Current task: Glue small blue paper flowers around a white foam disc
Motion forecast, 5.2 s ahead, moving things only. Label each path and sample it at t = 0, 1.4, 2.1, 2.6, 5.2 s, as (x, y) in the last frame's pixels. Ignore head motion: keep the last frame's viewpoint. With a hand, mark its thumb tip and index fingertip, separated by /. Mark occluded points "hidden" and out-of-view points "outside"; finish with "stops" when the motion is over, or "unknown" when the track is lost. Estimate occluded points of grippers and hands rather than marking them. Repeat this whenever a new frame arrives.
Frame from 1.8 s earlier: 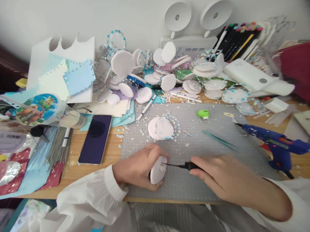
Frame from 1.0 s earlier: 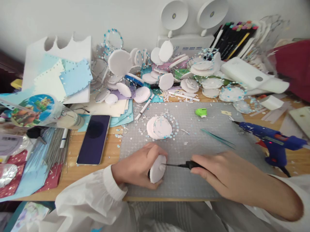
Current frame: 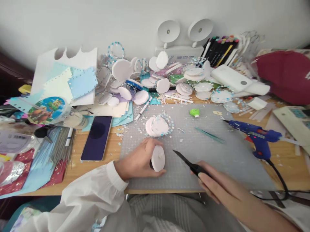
black craft knife: (196, 169) (204, 149) (212, 134) stops
small white foam disc: (158, 159) (158, 157) (156, 165) (156, 168) hidden
left hand: (164, 174)/(163, 148) (164, 168)/(161, 145) (164, 173)/(164, 151) (160, 179)/(167, 155) unknown
right hand: (201, 173)/(193, 170) (204, 156)/(205, 150) (157, 160)/(160, 161) (160, 164)/(162, 167) (170, 167)/(174, 164)

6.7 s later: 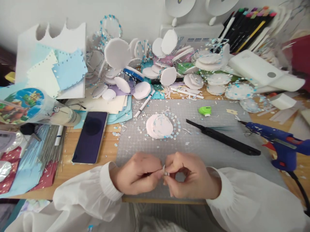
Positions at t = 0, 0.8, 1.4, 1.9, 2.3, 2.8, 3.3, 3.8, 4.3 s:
small white foam piece with paper scrap: (165, 171) (162, 168) (164, 171) (158, 165) (160, 163) (161, 168) (161, 165) (163, 168) (162, 156)
left hand: (161, 174)/(150, 184) (159, 172)/(151, 179) (162, 174)/(152, 182) (158, 172)/(155, 176) (157, 169)/(157, 173) (160, 173)/(157, 182) (157, 172)/(152, 175) (159, 173)/(149, 177) (158, 160)/(160, 162)
right hand: (163, 179)/(173, 179) (165, 175)/(168, 181) (164, 176)/(170, 180) (161, 166)/(169, 163) (159, 166)/(169, 164) (164, 167)/(170, 165) (163, 175)/(167, 175) (164, 176)/(169, 178) (163, 162)/(165, 155)

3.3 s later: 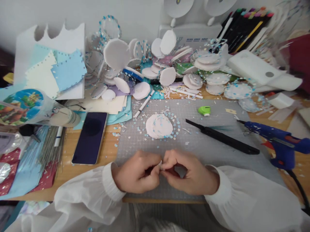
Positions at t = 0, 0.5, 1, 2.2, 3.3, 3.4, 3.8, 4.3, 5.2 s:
small white foam piece with paper scrap: (161, 165) (163, 168) (162, 156) (161, 164) (160, 161) (161, 160) (158, 154) (158, 155) (161, 158)
left hand: (158, 172)/(152, 175) (160, 173)/(149, 177) (158, 160)/(160, 162) (157, 172)/(155, 179) (158, 167)/(153, 178) (158, 165)/(152, 176) (155, 159)/(150, 173) (155, 160)/(152, 173) (159, 163)/(156, 168)
right hand: (163, 175)/(167, 175) (164, 176)/(169, 178) (163, 162)/(165, 155) (164, 173)/(167, 175) (164, 167)/(167, 165) (167, 162)/(170, 167) (179, 157)/(169, 157) (174, 162)/(163, 157) (165, 162)/(165, 160)

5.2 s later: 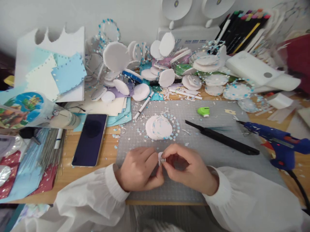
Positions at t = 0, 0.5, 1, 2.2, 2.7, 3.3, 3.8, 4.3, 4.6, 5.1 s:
small white foam piece with paper scrap: (161, 159) (163, 162) (163, 164) (164, 166) (163, 160) (162, 157) (162, 161) (163, 166) stops
left hand: (159, 164)/(156, 170) (158, 167)/(155, 176) (160, 170)/(154, 179) (158, 172)/(151, 181) (160, 166)/(151, 178) (158, 163)/(154, 173) (159, 167)/(154, 177) (161, 172)/(150, 178) (163, 169)/(153, 179) (161, 170)/(157, 178)
right hand: (165, 164)/(164, 162) (164, 169)/(169, 166) (162, 167)/(169, 164) (160, 171)/(168, 168) (161, 163)/(168, 165) (163, 162)/(164, 167) (162, 166)/(163, 169) (165, 173)/(163, 178) (164, 170)/(163, 174) (162, 169)/(163, 171)

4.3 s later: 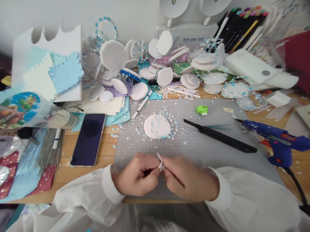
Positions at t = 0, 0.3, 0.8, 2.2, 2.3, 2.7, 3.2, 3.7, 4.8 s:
small white foam piece with paper scrap: (161, 165) (161, 162) (160, 163) (163, 167) (163, 166) (161, 166) (161, 164) (167, 163) (175, 169)
left hand: (159, 171)/(148, 177) (161, 168)/(151, 177) (159, 169)/(155, 177) (161, 170)/(156, 182) (161, 171)/(157, 182) (158, 173)/(154, 178) (158, 171)/(155, 178) (163, 164)/(153, 180) outside/(100, 231)
right hand: (163, 172)/(161, 176) (162, 169)/(161, 173) (160, 168)/(161, 170) (163, 173)/(161, 178) (163, 172)/(161, 176) (163, 170)/(163, 172) (159, 174)/(160, 170) (168, 166)/(172, 179) (176, 170)/(183, 187)

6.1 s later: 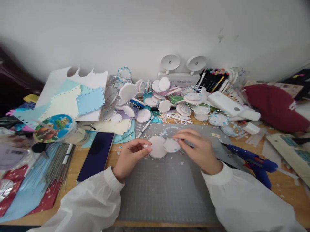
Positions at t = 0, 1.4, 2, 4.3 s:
small white foam piece with paper scrap: hidden (165, 172) (173, 151) (170, 164)
large white foam disc: (157, 147) (159, 148) (159, 147) (147, 164)
foam disc with blue flower ring: (172, 145) (174, 135) stops
blue hot glue gun: (254, 162) (254, 162) (254, 162) (285, 160)
left hand: (152, 148)/(150, 146) (164, 175)/(164, 170) (160, 160)/(156, 138) (145, 147)/(157, 149)
right hand: (178, 139)/(173, 139) (169, 176)/(163, 171) (175, 155)/(173, 151) (253, 163)/(278, 172)

